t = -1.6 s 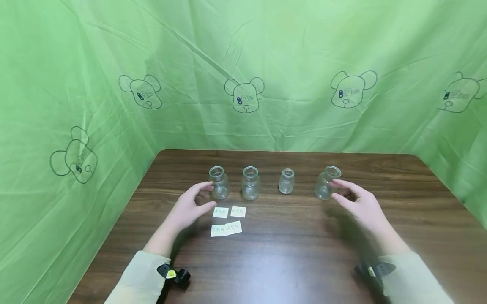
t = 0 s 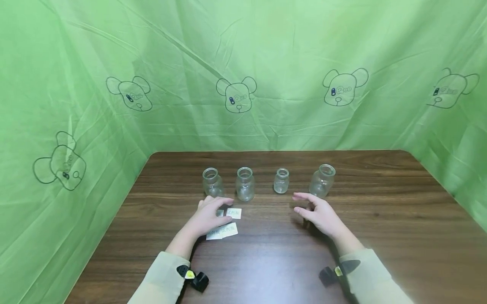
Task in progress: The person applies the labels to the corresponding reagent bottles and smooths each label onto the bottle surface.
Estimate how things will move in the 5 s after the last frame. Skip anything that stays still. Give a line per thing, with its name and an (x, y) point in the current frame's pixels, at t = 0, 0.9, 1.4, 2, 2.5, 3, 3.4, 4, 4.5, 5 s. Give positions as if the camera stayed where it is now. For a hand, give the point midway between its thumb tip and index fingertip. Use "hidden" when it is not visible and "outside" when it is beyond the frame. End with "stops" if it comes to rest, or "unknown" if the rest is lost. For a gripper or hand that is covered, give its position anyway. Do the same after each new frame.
white handwritten label: (234, 214) (236, 214) (239, 209) (261, 204) (266, 204) (269, 206) stops
left hand: (231, 211) (233, 216) (236, 211) (258, 205) (263, 207) (266, 209) (267, 209) (270, 210) stops
right hand: (295, 203) (296, 203) (294, 203) (277, 205) (273, 207) (274, 210) stops

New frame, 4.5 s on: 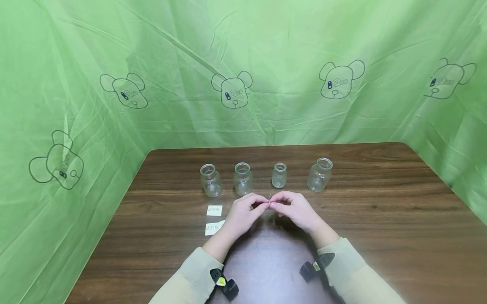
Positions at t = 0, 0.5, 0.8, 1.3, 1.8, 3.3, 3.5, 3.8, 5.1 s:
pale label backing paper: hidden hidden hidden hidden hidden hidden hidden (275, 201) (289, 210)
left hand: (268, 205) (268, 206) (269, 207) (269, 209) (269, 208) (268, 209) (266, 208) (263, 205) (250, 203)
right hand: (269, 206) (270, 207) (270, 208) (271, 208) (271, 209) (273, 210) (276, 210) (281, 207) (299, 214)

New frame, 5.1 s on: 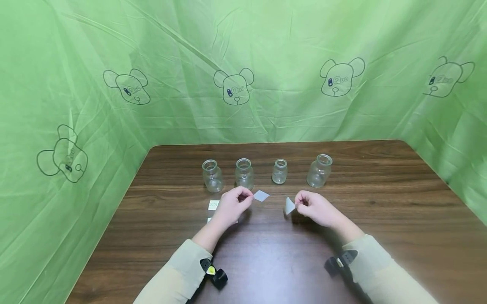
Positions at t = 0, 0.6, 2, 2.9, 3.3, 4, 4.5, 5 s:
white handwritten label: (261, 196) (258, 193) (264, 188) (291, 185) (300, 185) (308, 186) (317, 184) (319, 185)
pale label backing paper: (289, 205) (308, 209) (310, 213) stops
left hand: (251, 198) (248, 194) (255, 191) (290, 195) (295, 193) (301, 185) (310, 184) (312, 185)
right hand: (299, 209) (317, 212) (292, 198) (293, 189) (305, 187) (313, 187) (323, 186) (327, 186)

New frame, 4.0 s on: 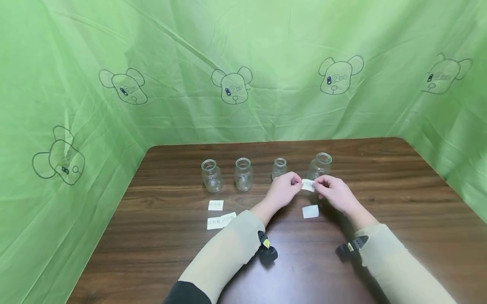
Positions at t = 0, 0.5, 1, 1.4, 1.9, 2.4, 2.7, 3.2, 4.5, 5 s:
white handwritten label: (308, 185) (317, 183) (319, 184) (319, 182) stops
left hand: (300, 184) (310, 183) (312, 183) (312, 182) (314, 182) (313, 181) (312, 180) (311, 180) (317, 167) (315, 166)
right hand: (313, 186) (323, 184) (327, 185) (326, 184) stops

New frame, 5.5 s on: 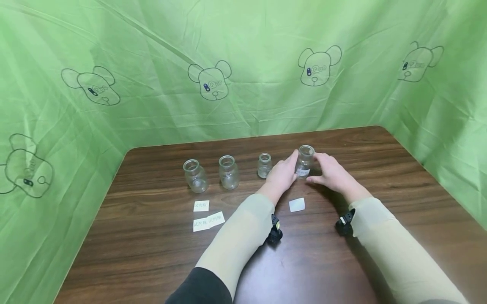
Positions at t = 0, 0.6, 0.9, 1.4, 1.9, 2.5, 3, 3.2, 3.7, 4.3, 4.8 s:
white handwritten label: (216, 219) (216, 219) (216, 219) (216, 219) (216, 219) (216, 219) (216, 219) (216, 219) (216, 219) (217, 215) (229, 200)
left hand: (298, 162) (298, 162) (297, 162) (293, 166) (283, 175) (247, 184) (226, 195) (222, 201) (214, 217) (215, 218) (228, 202)
right hand: (309, 168) (311, 166) (311, 163) (318, 161) (308, 166) (284, 180) (278, 183) (278, 183) (278, 185) (276, 187) (270, 189)

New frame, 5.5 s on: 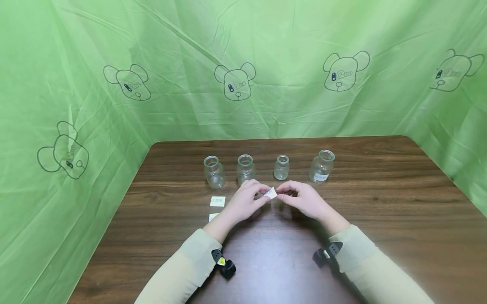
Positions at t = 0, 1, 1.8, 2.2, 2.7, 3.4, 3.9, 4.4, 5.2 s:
white handwritten label: (271, 193) (278, 191) (279, 192) (280, 194) (276, 193) (267, 189) (267, 189) (272, 189) (282, 185)
pale label backing paper: hidden hidden hidden (282, 191) (289, 193) (309, 198) (314, 204) (314, 206) hidden
left hand: (270, 196) (275, 196) (278, 196) (274, 195) (266, 194) (259, 191) (259, 191) (263, 190) (279, 191)
right hand: (276, 195) (278, 195) (280, 195) (283, 197) (297, 195) (318, 200) (327, 203) (308, 191) (284, 188)

